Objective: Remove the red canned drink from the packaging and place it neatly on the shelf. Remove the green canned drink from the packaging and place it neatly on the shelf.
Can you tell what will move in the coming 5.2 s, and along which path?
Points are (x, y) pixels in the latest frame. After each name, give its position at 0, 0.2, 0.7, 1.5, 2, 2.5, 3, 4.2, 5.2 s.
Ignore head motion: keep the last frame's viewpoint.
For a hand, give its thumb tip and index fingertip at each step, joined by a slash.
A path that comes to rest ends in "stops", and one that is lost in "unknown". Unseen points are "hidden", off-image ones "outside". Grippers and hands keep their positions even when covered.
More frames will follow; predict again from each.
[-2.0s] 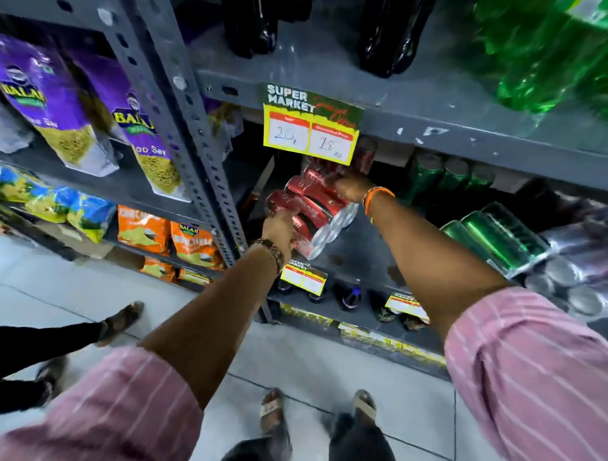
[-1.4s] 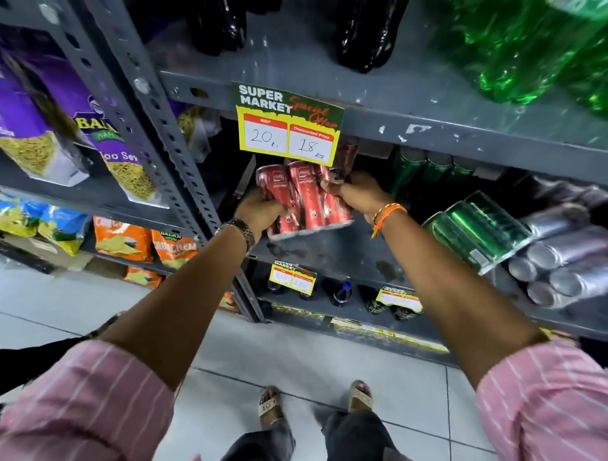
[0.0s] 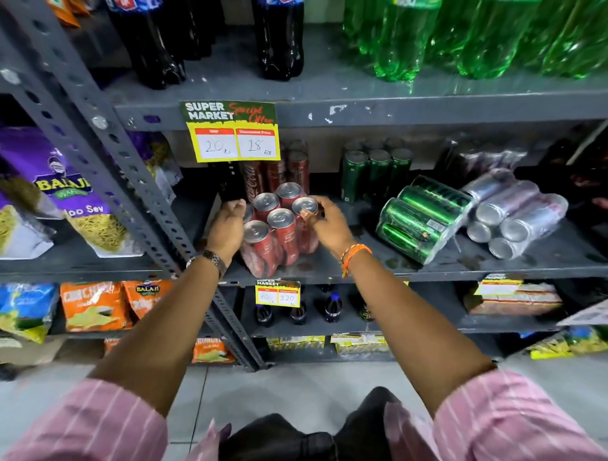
red Coca-Cola can six-pack: (278, 230) (279, 228) (282, 227) (278, 227) (276, 228) (266, 228) stops
green Sprite can six-pack: (425, 220) (425, 220) (425, 220) (425, 220) (425, 220) (419, 218) (419, 222) (393, 220) (396, 219)
left hand: (243, 201)/(245, 203) (247, 214)/(253, 216) (290, 184)/(294, 184) (233, 221)/(239, 218) (246, 235)/(235, 219) (330, 221)/(314, 198) (422, 214)/(416, 219) (387, 244)/(360, 213) (405, 231)/(384, 218)
right hand: (302, 213)/(306, 203) (305, 206)/(306, 197) (262, 252)/(265, 231) (323, 206)/(313, 199) (327, 213)/(309, 203) (424, 203)/(409, 184) (427, 182)/(429, 181) (428, 227)/(441, 197) (424, 187)/(417, 182)

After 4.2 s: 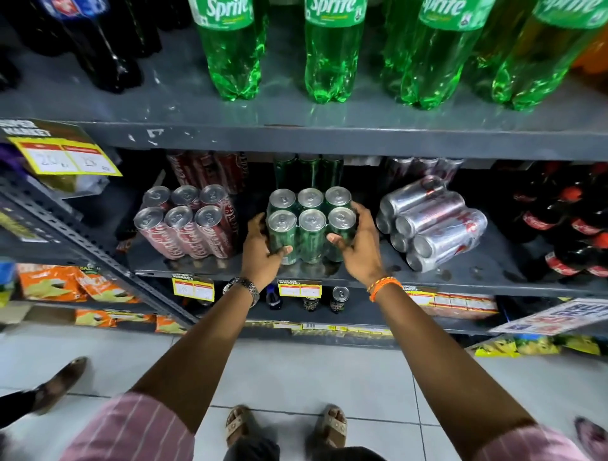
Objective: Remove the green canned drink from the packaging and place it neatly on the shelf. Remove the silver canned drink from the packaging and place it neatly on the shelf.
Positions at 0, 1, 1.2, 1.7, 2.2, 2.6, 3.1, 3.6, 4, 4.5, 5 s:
green Sprite can six-pack: (311, 224) (314, 224) (314, 225) (314, 223) (304, 224) (304, 223) (295, 222) stops
silver Diet Coke can six-pack: (432, 223) (432, 223) (432, 223) (432, 223) (432, 223) (432, 223) (428, 222) (422, 225) (420, 230) (425, 221) (428, 227)
left hand: (290, 250)/(269, 218) (294, 244)/(286, 226) (286, 200)/(287, 186) (297, 182)/(307, 182) (271, 223)/(272, 215) (271, 227)/(267, 216) (380, 211)/(378, 191) (419, 197)/(402, 205) (424, 210)/(399, 226) (426, 239)/(404, 220) (422, 202)/(400, 182)
right hand: (330, 238)/(351, 207) (341, 193)/(340, 186) (344, 205)/(349, 199) (319, 240)/(335, 224) (344, 212)/(343, 192) (345, 210)/(344, 190) (454, 229)/(468, 228) (454, 216)/(457, 234) (457, 211)/(465, 226) (459, 237)/(478, 218) (484, 228)/(495, 227)

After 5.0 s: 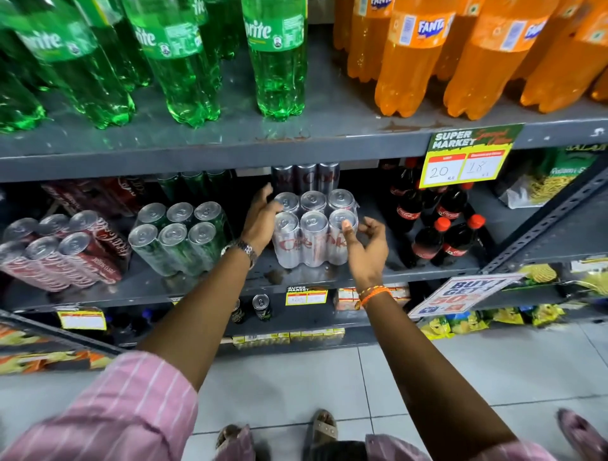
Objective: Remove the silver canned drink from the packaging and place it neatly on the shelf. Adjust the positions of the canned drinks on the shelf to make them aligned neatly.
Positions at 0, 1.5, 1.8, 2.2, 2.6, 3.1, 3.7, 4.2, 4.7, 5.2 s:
silver Diet Coke can six-pack: (314, 228) (321, 228) (318, 226) (318, 227) (318, 227) (320, 238) stops
left hand: (281, 207)/(272, 190) (295, 181)/(296, 188) (281, 218)/(281, 221) (293, 258)/(281, 233) (305, 258)/(286, 239) (307, 270)/(287, 253) (304, 271)/(285, 250) (162, 287)/(153, 272) (161, 262)/(148, 240) (155, 271)/(142, 256)
right hand: (343, 225)/(359, 222) (337, 237)/(346, 222) (359, 214)/(360, 198) (352, 234)/(359, 225) (336, 252)/(348, 238) (339, 263)/(351, 247) (337, 263)/(350, 247) (256, 279)/(271, 259) (198, 252)/(216, 241) (194, 262)/(213, 248)

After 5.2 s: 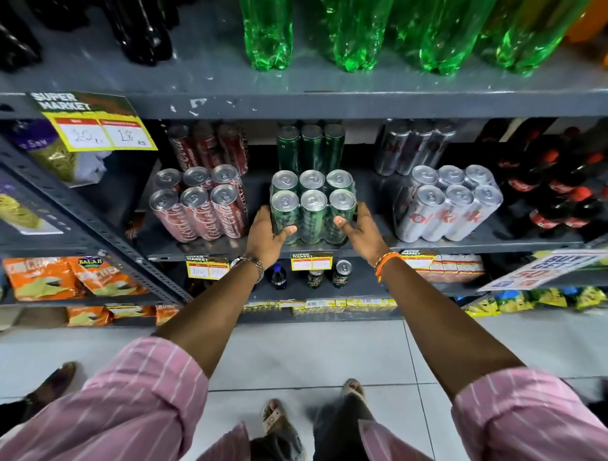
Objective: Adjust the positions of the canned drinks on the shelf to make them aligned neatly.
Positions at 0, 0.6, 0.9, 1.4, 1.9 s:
left hand: (297, 225)/(276, 211) (296, 225)/(276, 213) (271, 232)/(261, 216) (182, 241)/(164, 222) (168, 234)/(158, 218)
right hand: (334, 218)/(344, 208) (334, 219)/(343, 210) (329, 225)/(354, 201) (222, 229)/(245, 197) (225, 228)/(232, 211)

